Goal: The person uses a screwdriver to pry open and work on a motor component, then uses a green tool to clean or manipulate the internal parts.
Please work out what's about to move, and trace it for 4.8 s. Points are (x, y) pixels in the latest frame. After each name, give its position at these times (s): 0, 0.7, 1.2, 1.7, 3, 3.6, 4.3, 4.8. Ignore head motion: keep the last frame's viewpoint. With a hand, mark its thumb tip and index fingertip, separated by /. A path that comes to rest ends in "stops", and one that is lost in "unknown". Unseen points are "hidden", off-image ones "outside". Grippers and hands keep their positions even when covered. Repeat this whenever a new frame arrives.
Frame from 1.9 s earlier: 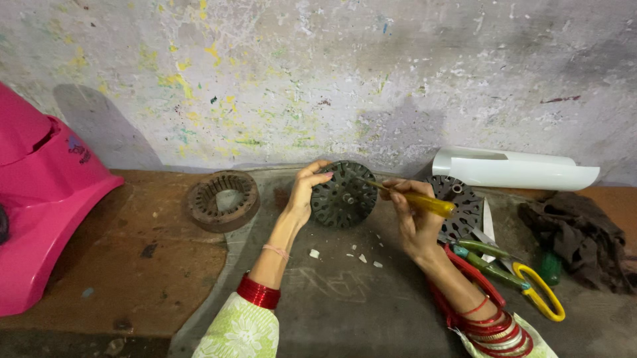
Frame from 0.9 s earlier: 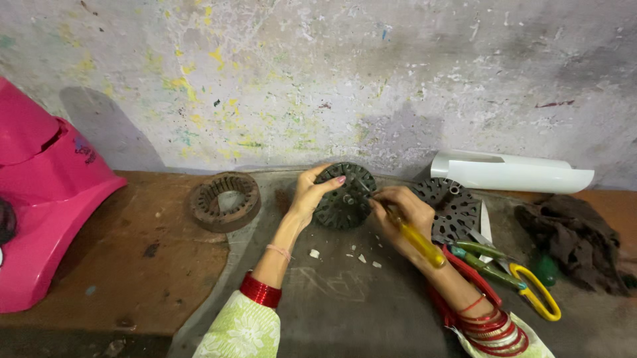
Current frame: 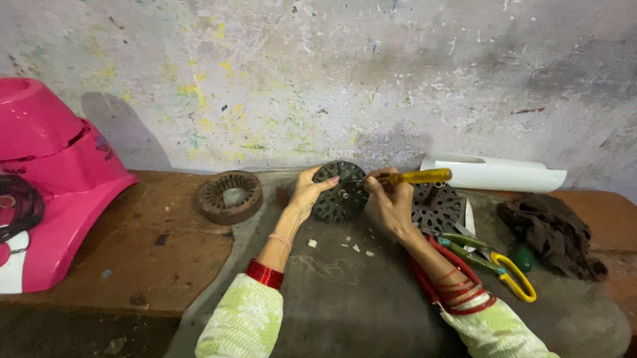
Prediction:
dark green slotted motor stator: (339, 192) (353, 204) (349, 203) (350, 202) (350, 202) (349, 203) (357, 202) (355, 202)
yellow-handled screwdriver: (400, 178) (408, 173) (425, 180) (433, 190) (414, 202) (417, 199) (411, 205) (411, 207)
left hand: (338, 180)/(339, 171) (353, 191)/(355, 182) (350, 190)/(350, 180) (348, 190)/(349, 178) (347, 195)/(353, 173) (347, 194)/(352, 174) (344, 190)/(353, 176) (345, 197)/(349, 178)
right hand: (370, 179)/(371, 178) (384, 178)/(384, 183) (391, 180)/(391, 180) (386, 183)/(388, 182) (373, 192)/(375, 188) stops

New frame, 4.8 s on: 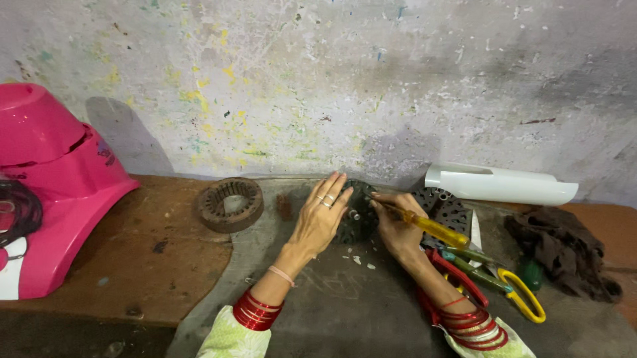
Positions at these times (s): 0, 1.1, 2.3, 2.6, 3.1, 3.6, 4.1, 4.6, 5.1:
yellow-handled screwdriver: (414, 219) (426, 206) (428, 204) (424, 205) (429, 197) (431, 198) (413, 200) (427, 203) (415, 201)
left hand: (345, 206)/(349, 187) (330, 194)/(330, 184) (328, 195)/(329, 185) stops
right hand: (373, 201)/(377, 196) (384, 196)/(388, 198) (383, 195)/(385, 197) (380, 196)/(384, 197) (382, 192)/(386, 197) (382, 192)/(387, 197) (373, 193)/(379, 194) (381, 193)/(385, 198) (374, 195)/(380, 197)

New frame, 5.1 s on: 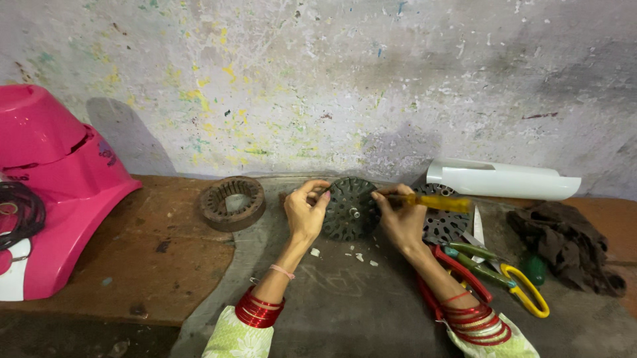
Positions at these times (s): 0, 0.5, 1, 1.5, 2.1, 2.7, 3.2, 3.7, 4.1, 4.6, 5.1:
yellow-handled screwdriver: (417, 199) (422, 201) (428, 204) (422, 200) (426, 212) (396, 235) (434, 200) (422, 202) (438, 203) (437, 201) (438, 196)
left hand: (327, 194)/(327, 185) (326, 194)/(327, 184) (325, 193)/(326, 184) (327, 193)/(326, 185) (326, 193)/(326, 186) (326, 194)/(326, 186) (327, 190)/(326, 186) (327, 189)/(326, 186) (326, 190)/(326, 186) (318, 183)/(320, 182) (326, 185)/(324, 196)
right hand: (377, 194)/(382, 195) (378, 195)/(384, 196) (383, 192)/(390, 194) (380, 194)/(388, 195) (381, 198)/(388, 205) (367, 214)/(370, 213) (392, 191)/(393, 195) (384, 195)/(387, 197) (393, 188)/(395, 192) stops

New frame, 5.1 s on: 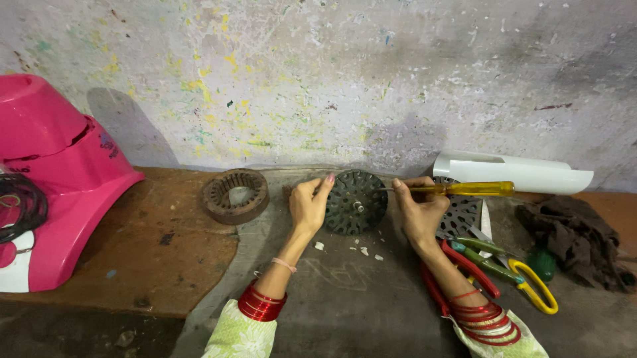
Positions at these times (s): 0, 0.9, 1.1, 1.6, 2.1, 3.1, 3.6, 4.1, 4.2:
dark green slotted motor stator: (355, 203) (357, 202) (358, 202) (359, 202) (359, 201) (337, 196) (336, 200) (341, 193) (342, 194)
yellow-handled screwdriver: (446, 189) (436, 192) (436, 192) (435, 193) (440, 188) (440, 186) (421, 205) (429, 199) (430, 201)
left hand: (331, 177)/(328, 188) (337, 179)/(327, 195) (337, 180)/(331, 188) (341, 182)/(335, 187) (343, 183)/(336, 190) (331, 179)/(320, 187) (335, 209)/(312, 220) (337, 187)/(326, 197) (341, 194)/(329, 203)
right hand: (399, 180)/(402, 186) (393, 183)/(395, 189) (393, 183)/(396, 188) (391, 185)/(395, 189) (394, 182)/(398, 187) (392, 184)/(395, 188) (379, 204)/(378, 200) (387, 198)/(389, 195) (388, 199)/(390, 194)

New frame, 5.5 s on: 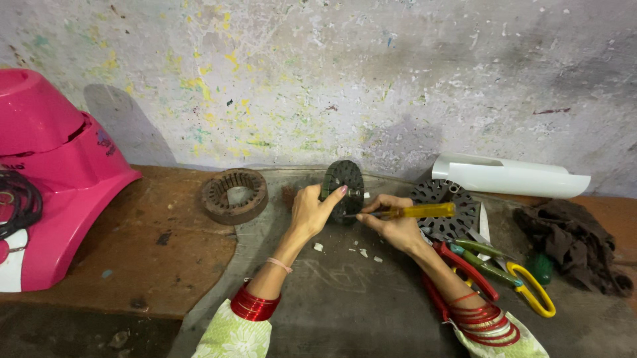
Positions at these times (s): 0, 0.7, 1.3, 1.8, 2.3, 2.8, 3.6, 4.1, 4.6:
yellow-handled screwdriver: (402, 212) (412, 212) (394, 223) (408, 216) (420, 214) (409, 200) (408, 177) (407, 182) (407, 192)
left hand: (344, 189)/(335, 199) (345, 190)/(330, 210) (345, 189)/(336, 204) (331, 179)/(315, 210) (331, 178)/(327, 179) (329, 177)/(331, 175) stops
right hand: (363, 217)/(367, 214) (367, 212)/(369, 210) (359, 225)/(359, 219) (367, 216)/(368, 213) (377, 199)/(379, 195) (367, 193)/(369, 184) (368, 181)/(379, 169) (369, 179)/(376, 180) (368, 182)/(374, 182)

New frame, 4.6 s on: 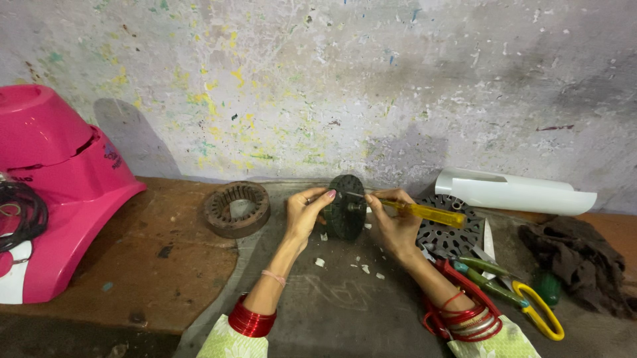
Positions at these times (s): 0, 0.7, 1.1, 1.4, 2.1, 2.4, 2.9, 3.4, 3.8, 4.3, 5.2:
yellow-handled screwdriver: (408, 208) (407, 209) (404, 210) (402, 213) (396, 225) (390, 231) (386, 236) (395, 228) (385, 237) (404, 201) (408, 221)
left hand: (332, 194)/(333, 191) (332, 194)/(333, 193) (332, 194)/(333, 192) (331, 193)/(332, 190) (331, 194)/(332, 190) (332, 194)/(333, 190) (332, 195)/(331, 189) (332, 195)/(332, 190) (332, 195)/(332, 191) (332, 195)/(332, 192) (327, 195)/(321, 176)
right hand: (369, 197)/(375, 197) (368, 199)/(374, 198) (364, 201)/(371, 201) (363, 202)/(372, 201) (357, 207)/(371, 207) (355, 210)/(364, 209) (354, 212)/(363, 211) (358, 210)/(369, 208) (352, 214)/(363, 214) (366, 197)/(372, 198) (370, 200)/(377, 195)

